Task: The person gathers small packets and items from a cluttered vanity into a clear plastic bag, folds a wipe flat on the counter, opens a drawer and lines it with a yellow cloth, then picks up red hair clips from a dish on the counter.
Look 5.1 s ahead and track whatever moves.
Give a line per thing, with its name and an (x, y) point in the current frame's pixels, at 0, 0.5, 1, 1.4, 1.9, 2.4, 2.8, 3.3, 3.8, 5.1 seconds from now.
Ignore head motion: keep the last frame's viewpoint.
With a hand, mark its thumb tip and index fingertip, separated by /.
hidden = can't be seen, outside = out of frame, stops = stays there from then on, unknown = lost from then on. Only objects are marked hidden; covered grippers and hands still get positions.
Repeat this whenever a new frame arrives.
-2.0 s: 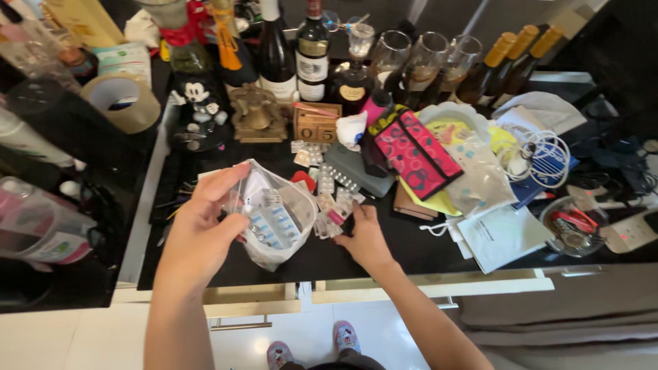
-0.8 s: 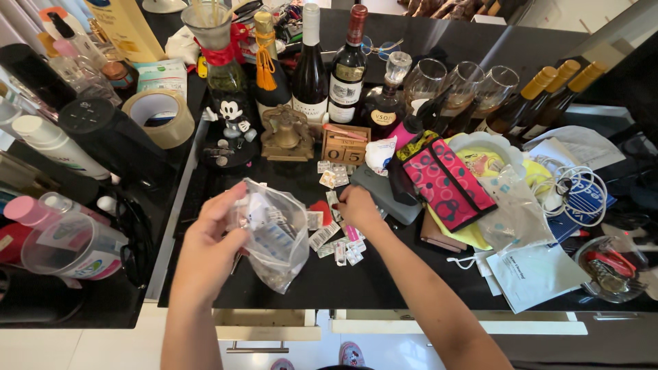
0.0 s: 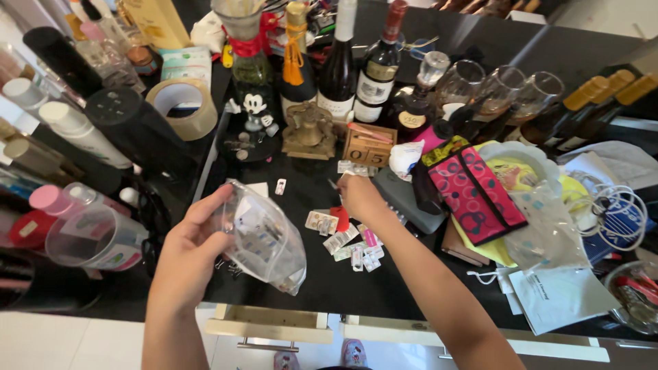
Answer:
clear plastic zip bag: (263, 238) (258, 246) (251, 262) (248, 270) (250, 267) (255, 269) (263, 272) (264, 264) (264, 270) (273, 282)
bunch of silver and white pill blister packs: (355, 169) (355, 169) (355, 169) (355, 169) (355, 169) (388, 223) (348, 233) (391, 231) hidden (373, 241)
small red and white case: (340, 217) (342, 219) (312, 173) stops
thin metal tweezers: (333, 185) (287, 219) (287, 219) (287, 219) (287, 219) (287, 219) (287, 219) (305, 240) (316, 229) (331, 195)
small white single-pill packet: (281, 186) (281, 186) (281, 186) (280, 198) (312, 241) (312, 241) hidden hidden hidden hidden
left hand: (230, 237)/(229, 190) (222, 248)/(219, 200) (211, 273)/(206, 221) (203, 282)/(200, 230) (213, 277)/(212, 225) (223, 280)/(224, 229) (230, 281)/(235, 229) (232, 269)/(237, 219) (231, 278)/(235, 226) (242, 288)/(239, 236)
right hand: (347, 191)/(342, 188) (347, 225)/(343, 214) (323, 189)/(317, 174) (292, 224)/(276, 203) (337, 208)/(335, 193) (349, 224)/(337, 210) (359, 234)/(348, 224) (335, 221)/(329, 220) (335, 223)/(330, 217) (377, 220)/(368, 216)

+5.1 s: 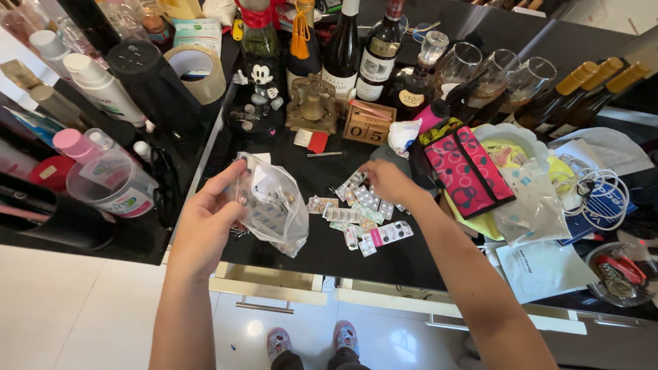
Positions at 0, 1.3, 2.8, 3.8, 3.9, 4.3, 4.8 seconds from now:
clear plastic zip bag: (272, 206) (254, 212) (306, 213) (324, 213) (325, 213) (342, 213) (333, 219)
bunch of pill blister packs with a pink-labelled strip: (365, 225) (365, 225) (356, 219) (374, 208) (377, 199) (441, 120) (356, 185)
bunch of silver and white pill blister packs: (365, 195) (397, 203) stops
left hand: (244, 206)/(244, 163) (208, 223)/(207, 178) (281, 212)/(284, 171) (310, 206)/(316, 168) (314, 204)/(321, 164) (344, 200)/(351, 161) (343, 194)/(348, 154)
right hand: (370, 179)/(362, 174) (323, 185)/(337, 175) (345, 251)/(349, 194) (372, 216)/(382, 213) (378, 207)/(387, 206) (444, 132)/(442, 124) (361, 183)/(362, 171)

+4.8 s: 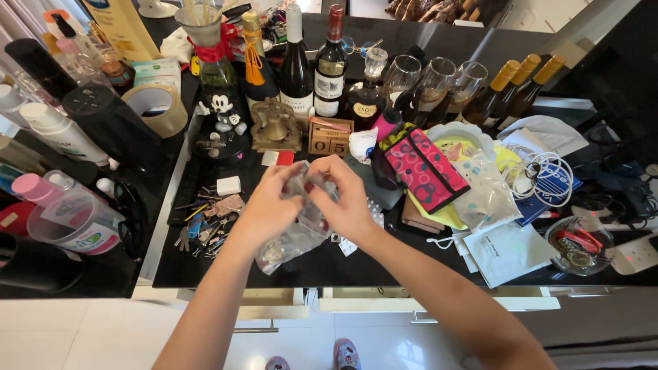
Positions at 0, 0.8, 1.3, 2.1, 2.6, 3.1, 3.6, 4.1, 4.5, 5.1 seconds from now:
clear plastic zip bag: (294, 226) (289, 206) (281, 201) (280, 200) (282, 203) (283, 206) (282, 209) (284, 214) (277, 224) (269, 204)
bunch of silver and white pill blister packs: (370, 218) (351, 210) (322, 208) (319, 212) (324, 217) (326, 220) (341, 184) (338, 138) (289, 176) (270, 186)
left hand: (300, 201)/(301, 165) (285, 189)/(281, 160) (274, 184)/(269, 156) (271, 183)/(266, 156) (279, 185)/(272, 158) (280, 192)/(272, 162) (277, 199)/(273, 163) (277, 208)/(281, 167) (276, 208)/(279, 166) (261, 199)/(241, 157)
right hand: (311, 188)/(310, 176) (343, 238)/(359, 205) (314, 227)/(314, 191) (311, 231)/(315, 195) (315, 223)/(322, 201) (321, 227)/(321, 212) (337, 188)/(335, 182) (344, 111)/(342, 115) (288, 180)/(283, 177) (331, 179)/(329, 170)

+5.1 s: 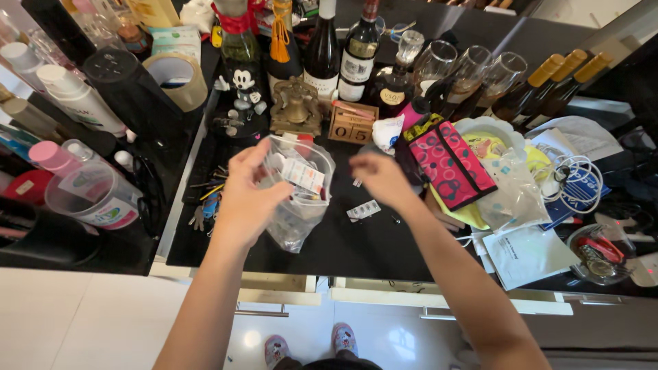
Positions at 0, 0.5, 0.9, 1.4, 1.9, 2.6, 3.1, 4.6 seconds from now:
small cut pill packet: (358, 182) (341, 190) (330, 195) (323, 199) (327, 201) (350, 202) (366, 202) hidden
left hand: (289, 188)/(270, 141) (283, 192)/(267, 143) (281, 191)/(264, 142) (275, 195)/(256, 147) (276, 197)/(260, 150) (271, 197)/(255, 150) (284, 195)/(269, 150) (292, 199)/(277, 146)
right hand: (357, 170)/(354, 160) (327, 202)/(319, 193) (329, 203)/(337, 183) (325, 205)/(329, 197) (323, 209)/(323, 195) (320, 211)/(318, 204) (363, 214)/(360, 197) (320, 179)/(321, 162)

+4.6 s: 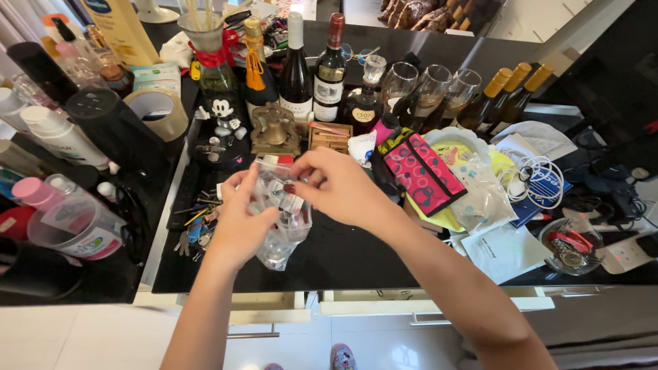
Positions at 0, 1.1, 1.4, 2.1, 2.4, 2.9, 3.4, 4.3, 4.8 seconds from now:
clear plastic zip bag: (281, 216) (345, 124) (341, 135) (336, 150) (341, 145) stops
left hand: (274, 213)/(256, 165) (307, 229)/(291, 212) (344, 255)/(315, 218) (340, 241)/(337, 211) (328, 227)/(322, 199) (293, 205)/(288, 187) (286, 200)/(283, 185) (260, 199)/(264, 187) (251, 199)/(254, 188)
right hand: (296, 191)/(296, 175) (361, 112)/(359, 104) (361, 126)/(360, 117) (364, 122)/(365, 104) (374, 166)/(380, 141) (362, 212)/(356, 190) (349, 205)/(351, 187) (328, 205)/(334, 186) (298, 229)/(312, 210)

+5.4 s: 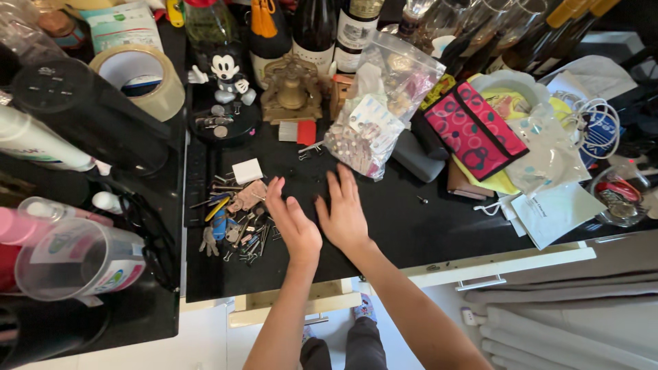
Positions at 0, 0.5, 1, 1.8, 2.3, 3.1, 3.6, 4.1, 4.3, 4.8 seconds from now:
left hand: (290, 198)/(283, 181) (292, 196)/(283, 178) (294, 194)/(287, 175) (324, 189)/(316, 176) (383, 172)/(373, 160) (478, 190)/(474, 184) (479, 200)/(480, 180) (458, 189)/(460, 182) (451, 214)/(446, 203) (474, 229)/(472, 222)
right hand: (319, 198)/(332, 172) (330, 196)/(326, 171) (325, 201)/(324, 179) (362, 216)/(362, 204) (474, 188)/(474, 178) (479, 200)/(479, 189) (482, 192)/(479, 185) (485, 218)/(480, 206) (487, 218)/(482, 210) (486, 220)/(482, 213)

